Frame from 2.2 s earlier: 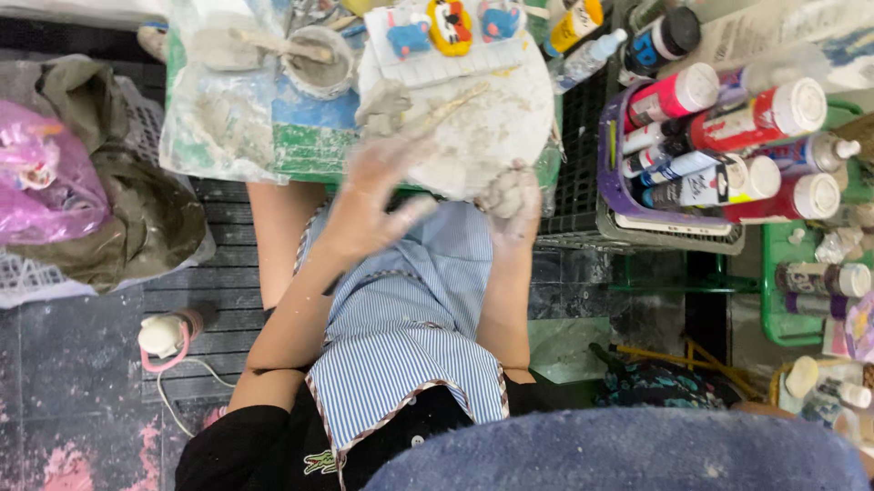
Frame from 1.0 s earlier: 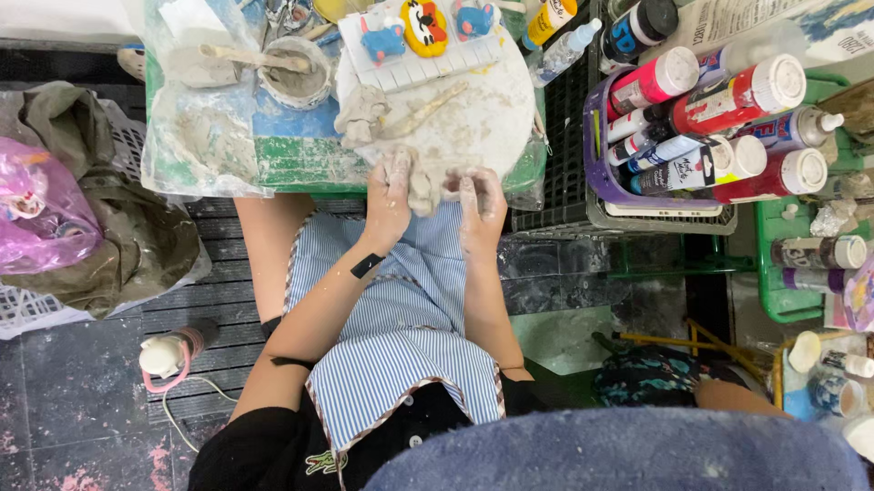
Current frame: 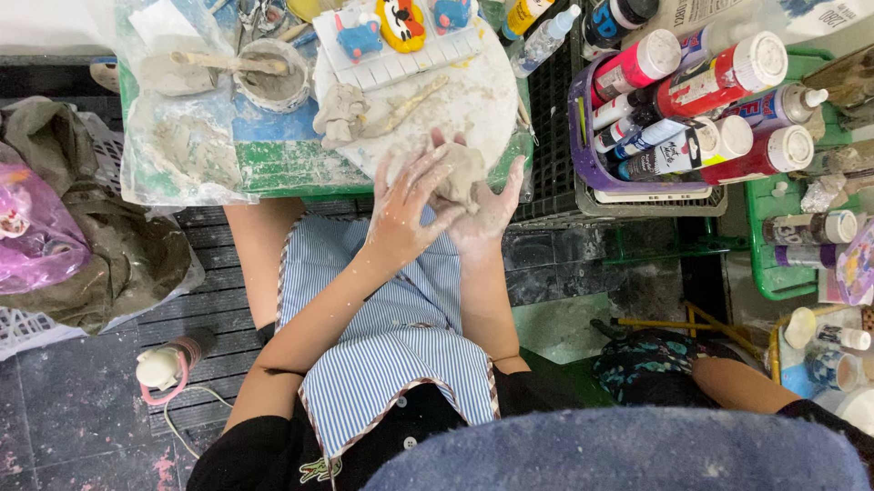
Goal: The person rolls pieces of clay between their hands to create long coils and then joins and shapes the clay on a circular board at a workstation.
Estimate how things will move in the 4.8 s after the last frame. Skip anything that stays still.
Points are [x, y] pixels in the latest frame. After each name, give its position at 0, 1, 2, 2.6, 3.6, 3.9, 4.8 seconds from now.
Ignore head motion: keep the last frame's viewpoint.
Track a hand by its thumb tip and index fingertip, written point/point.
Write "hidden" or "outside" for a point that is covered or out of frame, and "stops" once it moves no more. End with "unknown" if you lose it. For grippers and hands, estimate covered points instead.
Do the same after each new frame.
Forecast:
grey kneaded clay lump: [460, 173] [426, 171] [436, 173] [454, 173] [481, 147] [448, 161] [451, 161]
left hand: [461, 212]/[447, 161] [433, 184]/[418, 132] [437, 157]/[418, 127] [425, 192]/[413, 148] [437, 184]/[439, 130] [438, 180]/[433, 138] [435, 184]/[424, 136]
right hand: [521, 162]/[460, 138] [453, 176]/[462, 138] [469, 163]/[440, 137] [502, 159]/[478, 154] [500, 153]/[469, 136] [453, 170]/[453, 150] [461, 168]/[466, 145]

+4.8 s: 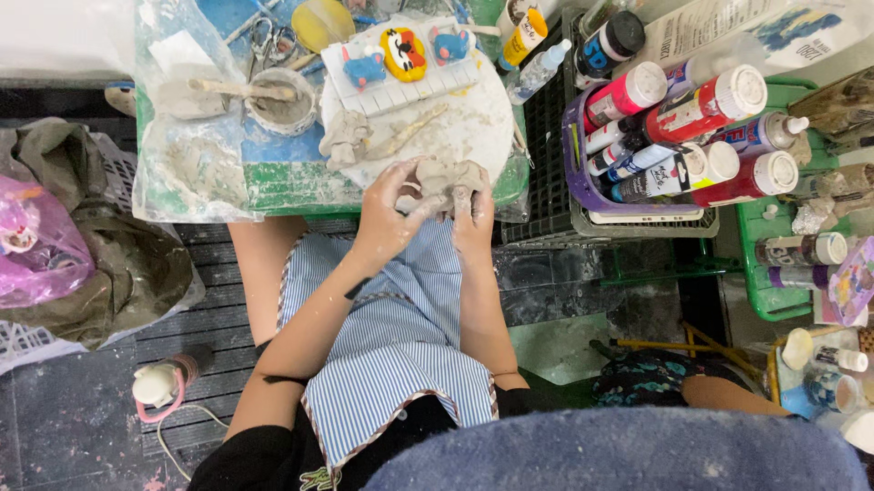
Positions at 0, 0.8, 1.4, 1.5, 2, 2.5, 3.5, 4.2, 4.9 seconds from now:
grey kneaded clay lump: [449, 180] [447, 190] [457, 170] [454, 156] [416, 192] [432, 180] [420, 169] [470, 198] [411, 199]
left hand: [434, 201]/[424, 157] [427, 195]/[413, 154] [441, 205]/[418, 162] [439, 211]/[415, 163] [397, 157]/[426, 153] [431, 197]/[403, 135] [390, 184]/[396, 162] [443, 235]/[444, 206] [379, 170]/[404, 166]
right hand: [459, 187]/[464, 165] [501, 163]/[444, 135] [506, 156]/[478, 163] [509, 165]/[475, 139] [473, 178]/[458, 152] [446, 178]/[448, 154] [441, 192]/[450, 145] [507, 182]/[479, 179] [470, 189]/[445, 174]

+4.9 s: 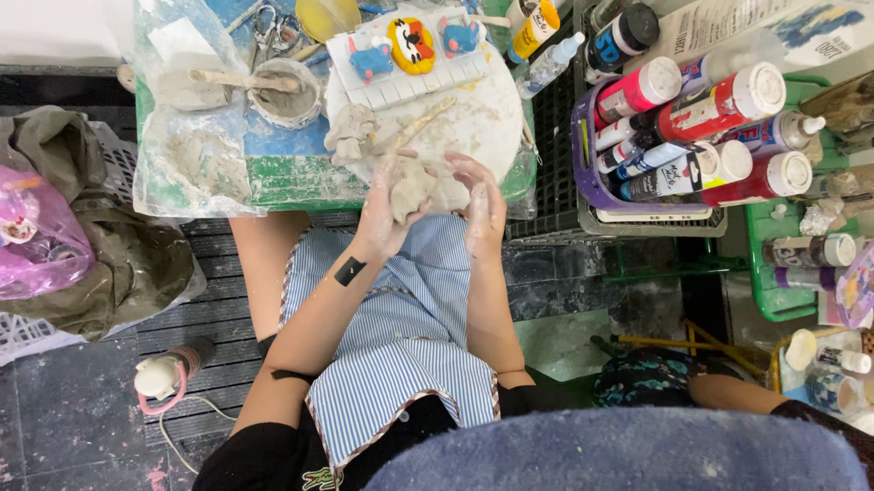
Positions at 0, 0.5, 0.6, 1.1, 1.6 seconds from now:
grey kneaded clay lump: [418, 190] [450, 179] [456, 193] [564, 172] [497, 200]
rough grey clay lump: [351, 132] [351, 132] [351, 132] [351, 132] [324, 132]
left hand: [387, 158]/[412, 155] [453, 224]/[460, 182] [453, 231]/[465, 194] [383, 160]/[342, 103] [345, 125]/[313, 97]
right hand: [480, 181]/[455, 164] [485, 174]/[455, 147] [499, 163]/[454, 150] [592, 179]/[579, 158] [534, 179]/[500, 156]

